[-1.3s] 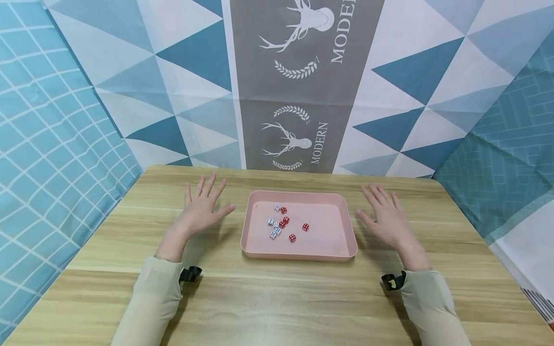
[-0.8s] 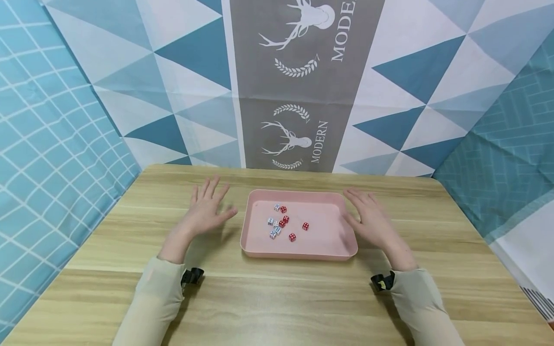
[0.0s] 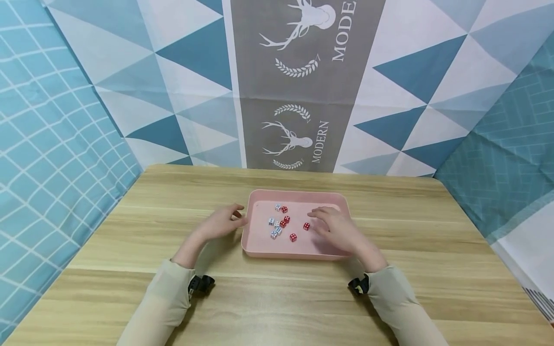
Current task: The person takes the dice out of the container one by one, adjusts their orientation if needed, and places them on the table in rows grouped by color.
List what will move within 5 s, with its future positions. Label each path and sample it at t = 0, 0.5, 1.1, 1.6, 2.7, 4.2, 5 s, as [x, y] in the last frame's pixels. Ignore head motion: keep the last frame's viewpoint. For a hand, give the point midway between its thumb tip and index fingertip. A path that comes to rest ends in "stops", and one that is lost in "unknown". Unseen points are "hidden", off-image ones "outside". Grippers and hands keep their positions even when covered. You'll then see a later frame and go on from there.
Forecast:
red die: [306, 226] [306, 226] [311, 233] [312, 232] [297, 242] [270, 269] [268, 280]
right hand: [306, 221] [296, 231] [303, 237] [303, 236] [284, 249] [260, 276] [258, 292]

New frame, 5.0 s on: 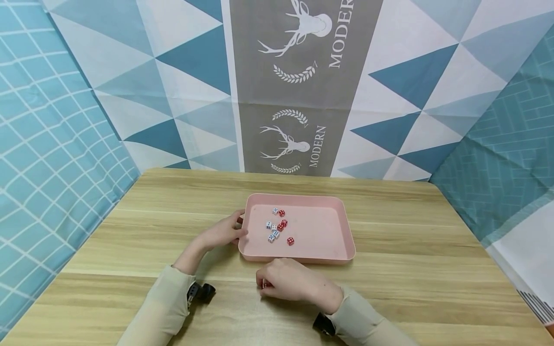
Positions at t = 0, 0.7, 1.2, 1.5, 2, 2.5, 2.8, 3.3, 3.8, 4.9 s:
red die: [290, 241] [290, 241] [290, 241] [290, 241] [290, 241] [290, 241] [291, 242] [293, 244] [290, 245] [284, 255]
right hand: [255, 295] [256, 298] [260, 286] [268, 262] [281, 245] [282, 246] [284, 247] [288, 250] [283, 250] [278, 261]

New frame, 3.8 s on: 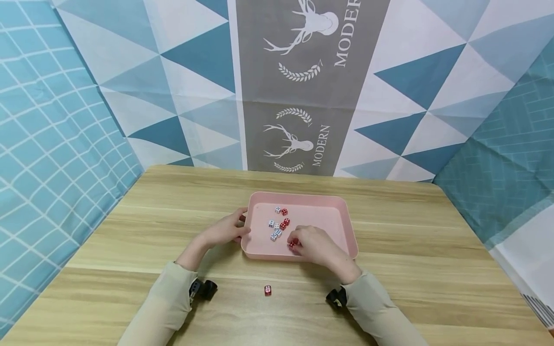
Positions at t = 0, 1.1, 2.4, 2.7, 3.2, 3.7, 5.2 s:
red die: [293, 244] [287, 254] [282, 281] [281, 285] stops
right hand: [286, 249] [281, 260] [275, 291] [275, 293] [273, 294] [274, 270] [275, 233]

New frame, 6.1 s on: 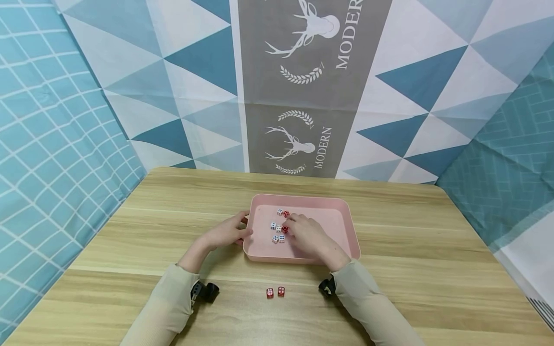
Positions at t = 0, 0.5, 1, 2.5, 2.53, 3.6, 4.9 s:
red die: hidden [291, 234] [292, 236] [293, 254] [293, 255] [295, 284] [296, 289]
right hand: [280, 231] [286, 237] [288, 240] [285, 260] [285, 260] [290, 291] [287, 275]

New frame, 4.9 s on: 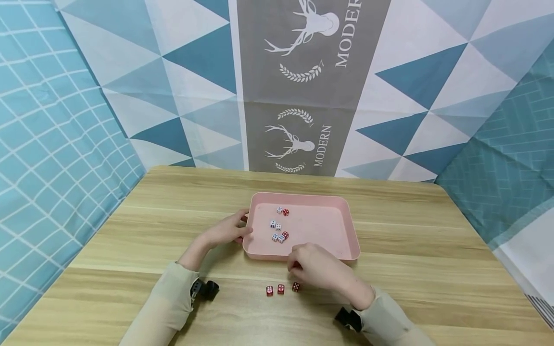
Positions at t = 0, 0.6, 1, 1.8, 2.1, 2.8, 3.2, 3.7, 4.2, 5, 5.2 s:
red die: [285, 235] [285, 235] [285, 235] [290, 240] [291, 242] [298, 244] [302, 248] [308, 255] [309, 269] [309, 280] [310, 282]
right hand: [286, 273] [284, 239] [282, 236] [286, 245] [287, 246] [288, 248] [294, 253] [303, 260] [304, 273] [308, 285] [308, 287]

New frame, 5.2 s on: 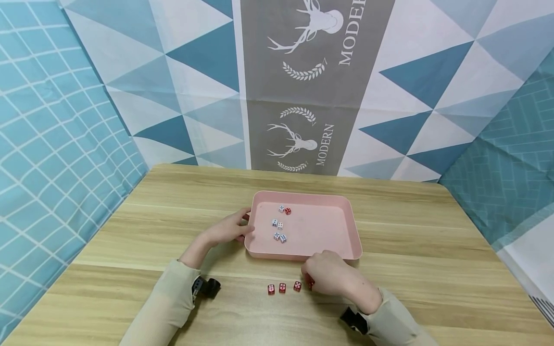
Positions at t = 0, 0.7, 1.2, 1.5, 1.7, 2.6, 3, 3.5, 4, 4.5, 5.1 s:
red die: [287, 210] [287, 210] [287, 210] [287, 210] [287, 210] [288, 214] [290, 218] [292, 223] [296, 226] [309, 234] [322, 243]
right hand: [310, 286] [308, 273] [303, 239] [297, 227] [291, 221] [281, 216] [279, 218] [288, 228] [293, 232] [303, 237] [316, 248]

